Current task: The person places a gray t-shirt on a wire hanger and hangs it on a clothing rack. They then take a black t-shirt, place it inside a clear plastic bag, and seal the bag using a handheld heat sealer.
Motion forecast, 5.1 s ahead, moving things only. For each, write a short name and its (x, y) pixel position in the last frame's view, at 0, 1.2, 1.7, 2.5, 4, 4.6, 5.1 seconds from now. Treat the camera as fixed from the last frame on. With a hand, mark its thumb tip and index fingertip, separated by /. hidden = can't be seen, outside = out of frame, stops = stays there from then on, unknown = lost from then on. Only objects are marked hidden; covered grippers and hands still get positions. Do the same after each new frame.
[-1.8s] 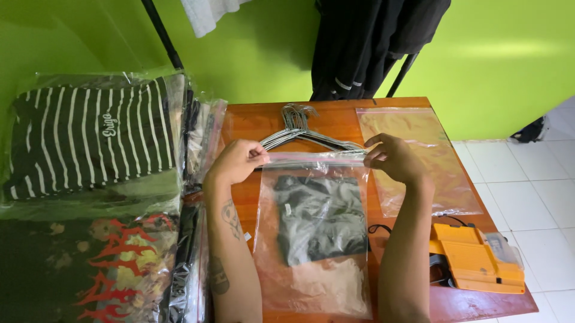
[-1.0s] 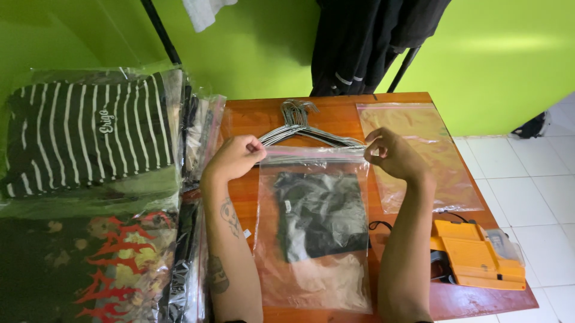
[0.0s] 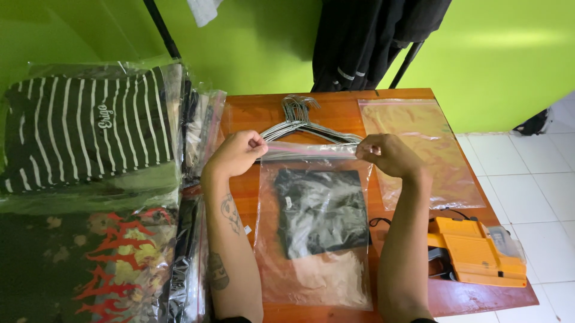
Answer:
left hand: (266, 148)/(264, 146) (263, 149)/(260, 148) (261, 148)/(258, 147) (275, 153)/(274, 146) (277, 158)/(276, 149) (269, 155)/(269, 147) (260, 150)/(257, 131)
right hand: (359, 154)/(358, 152) (351, 156)/(351, 151) (349, 161)/(349, 157) (351, 159)/(349, 159) (357, 158)/(355, 140) stops

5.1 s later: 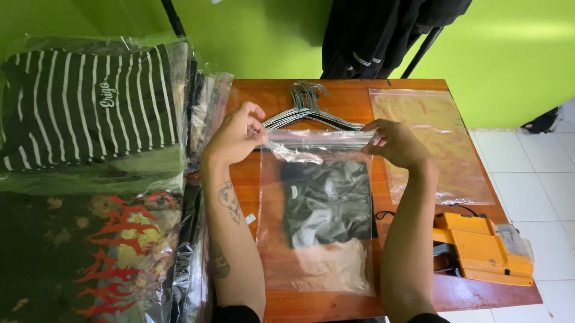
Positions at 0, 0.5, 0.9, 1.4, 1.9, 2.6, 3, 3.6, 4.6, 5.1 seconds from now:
left hand: (265, 139)/(263, 119) (291, 148)/(292, 140) (291, 143)/(291, 139) (293, 145)/(290, 142) (294, 149)/(294, 141) stops
right hand: (366, 151)/(366, 131) (363, 152)/(360, 142) (364, 150)/(360, 139) (363, 151)/(361, 138) (363, 152)/(358, 140) (351, 146)/(352, 142) (343, 153)/(343, 140) (340, 148)/(337, 137) (333, 145)/(333, 142) (327, 143)/(327, 137)

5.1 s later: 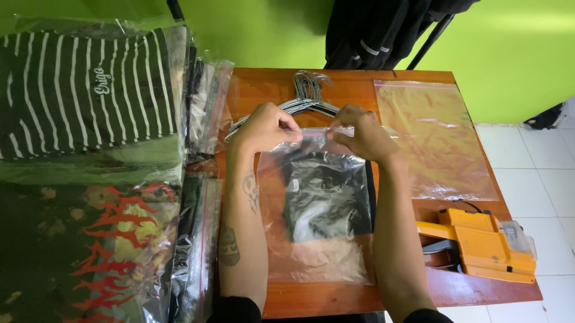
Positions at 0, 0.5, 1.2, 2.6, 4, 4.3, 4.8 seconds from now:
left hand: (297, 137)/(298, 133) (296, 140)/(295, 131) (301, 139)/(301, 132) (313, 138)/(313, 131) (303, 144)/(300, 130) (282, 125)/(283, 117) (304, 132)/(305, 109)
right hand: (332, 137)/(332, 130) (331, 140)/(330, 134) (355, 141)/(351, 123) (346, 147)/(345, 125) (362, 137)/(367, 130) (372, 134)/(379, 127) (324, 141)/(325, 133)

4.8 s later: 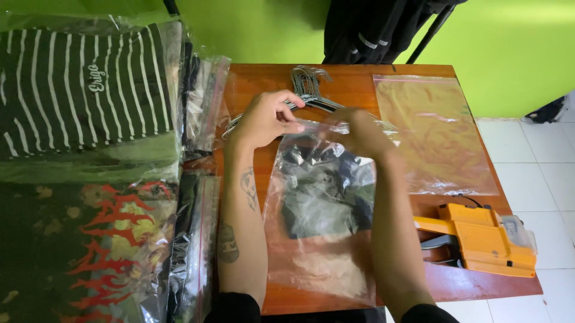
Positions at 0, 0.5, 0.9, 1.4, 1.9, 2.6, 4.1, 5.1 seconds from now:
clear plastic zip bag: (322, 208) (323, 200) (323, 205) (319, 199) (311, 187) (309, 169) (352, 148) (426, 112)
left hand: (301, 128)/(302, 105) (289, 114)/(282, 92) (291, 120)/(284, 95) (277, 117)/(268, 91) (264, 108)/(258, 85) (275, 86)/(278, 74) (351, 105)/(357, 48) (398, 78)/(431, 20)
right hand: (322, 137)/(323, 129) (340, 131)/(339, 124) (351, 137)/(347, 135) (376, 130)/(370, 130) (399, 136)/(380, 119) (353, 152)/(358, 146) (383, 159)/(384, 152) (438, 140)/(443, 127)

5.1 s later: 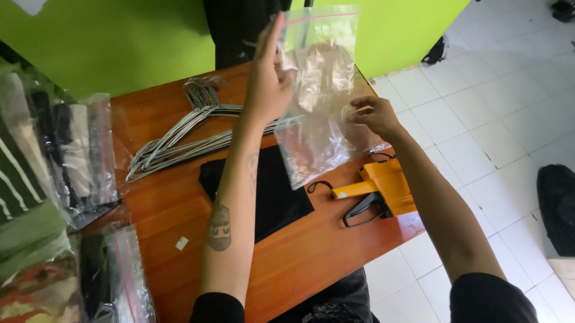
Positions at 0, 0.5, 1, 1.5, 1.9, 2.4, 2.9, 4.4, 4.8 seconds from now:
clear plastic zip bag: (325, 99) (334, 113) (344, 117) (347, 111) (344, 110) (341, 111) (336, 112) (349, 115) (349, 115)
left hand: (283, 76)/(283, 15) (302, 87)/(296, 34) (298, 81)/(300, 57) (297, 78)/(296, 51) (285, 77)/(283, 51) (289, 86)/(281, 70) (286, 92)/(279, 83) (182, 147)/(166, 137) (173, 138)/(156, 126)
right hand: (351, 120)/(352, 106) (371, 122)/(371, 110) (387, 119)/(388, 109) (399, 112)/(397, 104) (389, 111)/(389, 104) (381, 112)/(386, 106) (380, 114)/(384, 109) (295, 137)/(293, 109) (245, 185)/(235, 169)

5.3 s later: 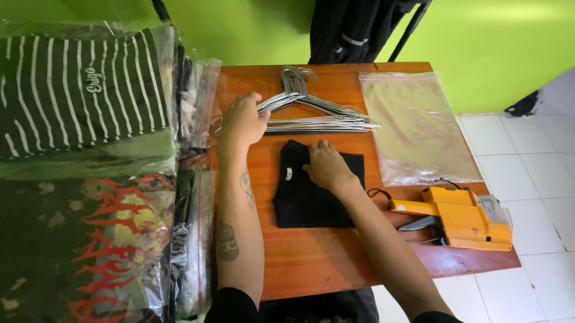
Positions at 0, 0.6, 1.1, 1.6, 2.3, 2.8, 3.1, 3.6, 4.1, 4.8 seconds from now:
black t-shirt: (316, 188) (308, 190) (310, 186) (315, 171) (384, 157) (314, 222) (317, 215) (317, 220) (322, 223) (312, 206)
left hand: (266, 111)/(257, 97) (283, 155)/(287, 138) (297, 157)/(289, 147) (285, 171)/(288, 136) (295, 80)/(316, 58) (270, 173)/(264, 158) (272, 147)/(267, 137) (269, 145)/(262, 138) (320, 146)/(314, 141) (423, 216)/(411, 202)
right hand: (305, 169)/(311, 151) (323, 161)/(338, 151) (346, 136)/(345, 140) (355, 145)/(355, 121) (480, 98)/(472, 63) (353, 147)/(355, 140) (364, 139)/(357, 140) (356, 149)/(355, 143) (342, 167)/(345, 160) (495, 168)/(486, 162)

